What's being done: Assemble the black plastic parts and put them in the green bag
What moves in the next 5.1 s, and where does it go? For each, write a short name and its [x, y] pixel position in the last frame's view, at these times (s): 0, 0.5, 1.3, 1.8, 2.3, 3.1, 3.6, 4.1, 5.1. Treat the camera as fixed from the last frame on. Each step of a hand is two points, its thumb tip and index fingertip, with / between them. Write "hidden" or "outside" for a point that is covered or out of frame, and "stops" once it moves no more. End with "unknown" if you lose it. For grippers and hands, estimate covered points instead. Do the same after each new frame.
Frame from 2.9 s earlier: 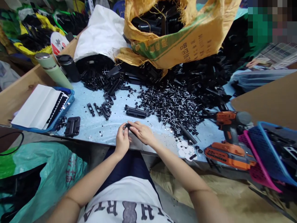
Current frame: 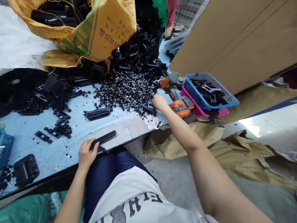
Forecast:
left hand: [98, 143]/[96, 139] [97, 143]/[96, 139] [100, 130]/[103, 127] [115, 137]/[113, 132] [118, 141]/[112, 136] [97, 98]/[97, 98] [92, 143]/[93, 142] [96, 140]/[96, 140] [96, 146]/[95, 141]
right hand: [153, 100]/[154, 99] [151, 79]/[150, 78] [123, 135]/[122, 131] [123, 142]/[126, 136] [120, 138]/[123, 134] [124, 126]/[124, 122] [124, 117]/[121, 115] [120, 127]/[119, 126] [122, 138]/[116, 131]

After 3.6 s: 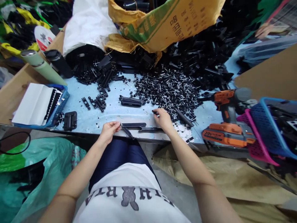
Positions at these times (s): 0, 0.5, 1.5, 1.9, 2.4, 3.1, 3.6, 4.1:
black plastic bar: [133, 125] [133, 125] [133, 126] [131, 128] [130, 129] [142, 179] [132, 116] [131, 107]
black plastic hooked arm: [151, 130] [151, 130] [147, 129] [158, 132] [159, 138] [161, 182] hidden hidden
left hand: [122, 124]/[121, 124] [124, 123]/[124, 123] [123, 129]/[123, 124] [130, 134]/[126, 135] [129, 132]/[126, 132] [135, 167]/[139, 168] [142, 121]/[139, 109] [126, 87]/[124, 81]
right hand: [155, 115]/[153, 112] [150, 122]/[148, 121] [147, 133]/[144, 125] [125, 129]/[120, 123] [131, 133]/[128, 124] [167, 191]/[158, 171] [142, 89]/[142, 87] [127, 69]/[129, 59]

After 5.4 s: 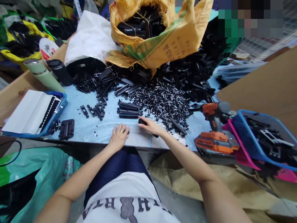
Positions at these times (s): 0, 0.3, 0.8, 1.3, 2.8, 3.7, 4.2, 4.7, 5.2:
black plastic bar: [147, 126] [141, 135] [138, 136] [142, 137] [137, 134] [136, 133] [137, 136] [135, 135] [134, 135]
short black plastic link: [127, 132] [127, 133] [126, 131] [136, 132] hidden hidden hidden hidden hidden
black plastic hooked arm: hidden hidden hidden hidden [163, 70] [173, 99] [155, 145] [149, 141] [147, 138]
left hand: [126, 136]/[129, 128] [131, 141]/[130, 128] [125, 134]/[128, 129] [135, 137]/[137, 129] [135, 137]/[140, 131] [139, 133]/[138, 124] [147, 136]/[147, 131] [146, 147]/[144, 132] [145, 143]/[143, 133]
right hand: [139, 124]/[137, 117] [136, 139]/[133, 128] [137, 139]/[134, 130] [140, 137]/[136, 126] [159, 73]/[166, 70] [180, 108]/[177, 104] [155, 149]/[155, 144] [149, 145]/[150, 141] [149, 141]/[150, 138]

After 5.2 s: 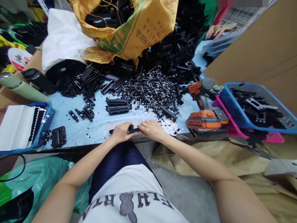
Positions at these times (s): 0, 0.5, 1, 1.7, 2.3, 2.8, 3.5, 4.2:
black plastic hooked arm: [136, 130] [141, 133] [141, 133] [141, 133] [136, 132] [139, 132] [139, 130] [145, 131]
left hand: [136, 136]/[133, 126] [134, 111]/[137, 110] [106, 130]/[110, 128] [112, 130]/[116, 132] [117, 130]/[119, 126] [138, 137]/[133, 127] [137, 136]/[132, 128] [123, 136]/[122, 139]
right hand: [139, 133]/[140, 129] [145, 112]/[143, 113] [143, 118]/[142, 116] [139, 124]/[138, 125] [140, 124]/[138, 128] [140, 134]/[136, 126] [141, 132]/[136, 125] [117, 136]/[111, 129]

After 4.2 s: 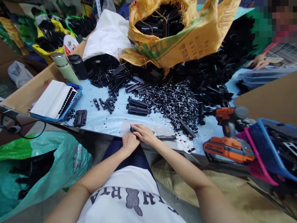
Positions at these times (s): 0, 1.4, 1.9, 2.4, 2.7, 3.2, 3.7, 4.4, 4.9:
black plastic bar: [137, 131] [159, 173] [136, 115] [135, 117] stops
black plastic hooked arm: [164, 137] [177, 178] hidden hidden hidden hidden hidden hidden hidden
black plastic bar: hidden hidden [131, 86] [131, 86] [139, 111] [146, 130] [145, 129] [143, 129] [140, 130]
short black plastic link: hidden [97, 102] [97, 102] [89, 104] [104, 100] [138, 122] [143, 125] hidden hidden
left hand: [138, 135]/[135, 137] [144, 165]/[159, 158] [141, 118]/[142, 111] [96, 100]/[92, 100] [106, 102]/[104, 99] [137, 125]/[140, 118] [140, 127]/[143, 119] [141, 129]/[147, 127] [143, 133]/[145, 127]
right hand: [135, 133]/[130, 125] [170, 156]/[148, 147] [134, 89]/[132, 87] [126, 85]/[125, 79] [135, 116]/[134, 109] [145, 123]/[142, 116] [144, 129]/[143, 117] [204, 106]/[206, 102] [205, 102]/[210, 95]

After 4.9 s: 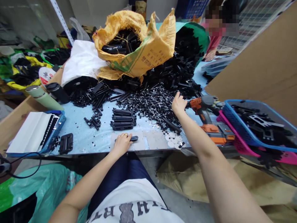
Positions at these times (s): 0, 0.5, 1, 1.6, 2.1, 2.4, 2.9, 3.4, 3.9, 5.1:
black plastic bar: [128, 139] [125, 139] [123, 140] [123, 142] [125, 141] [135, 140] [135, 140] [133, 141] [134, 141] [136, 140]
black plastic hooked arm: [182, 103] [146, 137] [139, 145] [138, 143] [141, 144] [149, 145] [148, 144] [148, 144] [147, 146] [150, 142]
left hand: [132, 141]/[133, 135] [133, 140]/[134, 137] [138, 152]/[134, 138] [136, 148]/[133, 139] [140, 151]/[135, 141] [144, 123]/[144, 121] [126, 127]/[127, 126] [123, 139]/[125, 137] [124, 142]/[126, 137] [137, 141]/[133, 139]
right hand: [177, 99]/[179, 92] [150, 142]/[152, 138] [142, 148]/[144, 145] [142, 144]/[143, 142] [144, 146]/[147, 143] [152, 148]/[153, 143] [149, 120]/[148, 120] [144, 137]/[143, 135] [147, 142]/[142, 139] [149, 146]/[156, 141]

